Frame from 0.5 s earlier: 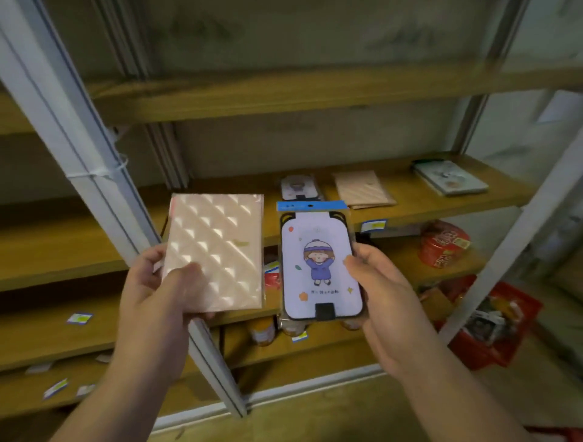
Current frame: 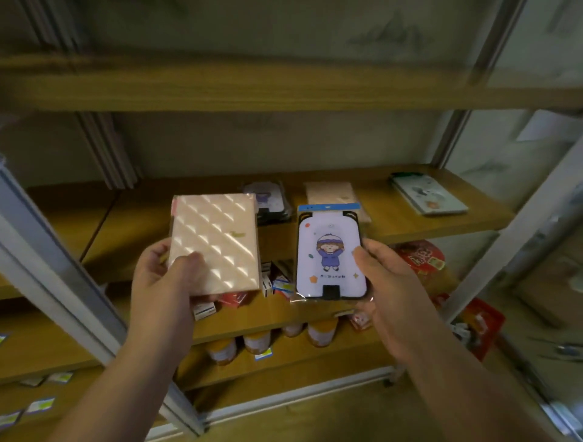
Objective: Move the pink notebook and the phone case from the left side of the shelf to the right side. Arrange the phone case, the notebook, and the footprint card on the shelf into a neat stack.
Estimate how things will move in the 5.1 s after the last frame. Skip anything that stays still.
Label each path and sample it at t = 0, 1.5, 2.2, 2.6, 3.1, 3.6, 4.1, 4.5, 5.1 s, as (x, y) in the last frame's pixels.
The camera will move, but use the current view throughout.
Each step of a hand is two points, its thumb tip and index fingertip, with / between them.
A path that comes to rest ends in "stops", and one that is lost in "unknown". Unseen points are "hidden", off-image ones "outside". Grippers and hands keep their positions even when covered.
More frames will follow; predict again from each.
pink quilted notebook: (215, 242) (347, 194) (338, 197) stops
cartoon phone case: (330, 253) (275, 194) (275, 194) (275, 194) (265, 190) (265, 196) (266, 184) (271, 189) (252, 197)
stack of packaged phone cases: (267, 200) (267, 200) (267, 200) (267, 200) (268, 200) (264, 202) (266, 178) (271, 183) (255, 205)
left hand: (193, 252)/(178, 234) (341, 190)/(322, 189) (257, 154)/(247, 136) (237, 181)/(212, 176) (273, 185)/(244, 189) (256, 182)/(261, 195) (259, 184)/(248, 167) (267, 203)/(253, 180) (252, 189)/(242, 202)
right hand: (355, 249)/(348, 239) (407, 208)/(395, 194) (370, 190)/(358, 176) (315, 185)/(310, 171) (272, 190)/(281, 191) (260, 202)/(277, 191) (265, 172)/(284, 149) (266, 201)/(274, 181) (255, 192)/(258, 201)

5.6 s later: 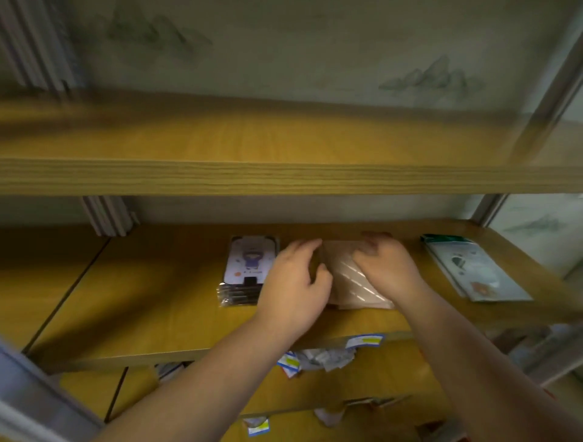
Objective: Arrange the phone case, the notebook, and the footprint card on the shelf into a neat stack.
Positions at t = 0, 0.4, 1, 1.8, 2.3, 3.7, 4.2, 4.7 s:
pink quilted notebook: (353, 273) (361, 263) (368, 265) (378, 262) (360, 263) (365, 267) stops
stack of pink notebooks: (353, 276) (361, 268) (369, 270) (377, 257) (360, 266) (365, 271) stops
stack of footprint cards: (474, 268) (474, 268) (474, 268) (474, 268) (474, 268) (479, 267) (492, 250) (485, 251)
left hand: (324, 265)/(321, 238) (370, 288)/(342, 272) (373, 265)/(345, 268) (364, 281)/(350, 241) (353, 265)/(331, 270) (490, 272)/(476, 265) (495, 273)/(471, 243) (483, 279)/(463, 248)
right hand: (351, 253)/(356, 242) (366, 278)/(367, 257) (375, 274)/(380, 249) (383, 272)/(388, 244) (364, 260)/(366, 270) (499, 274)/(497, 270) (509, 265)/(515, 240) (504, 270)/(508, 247)

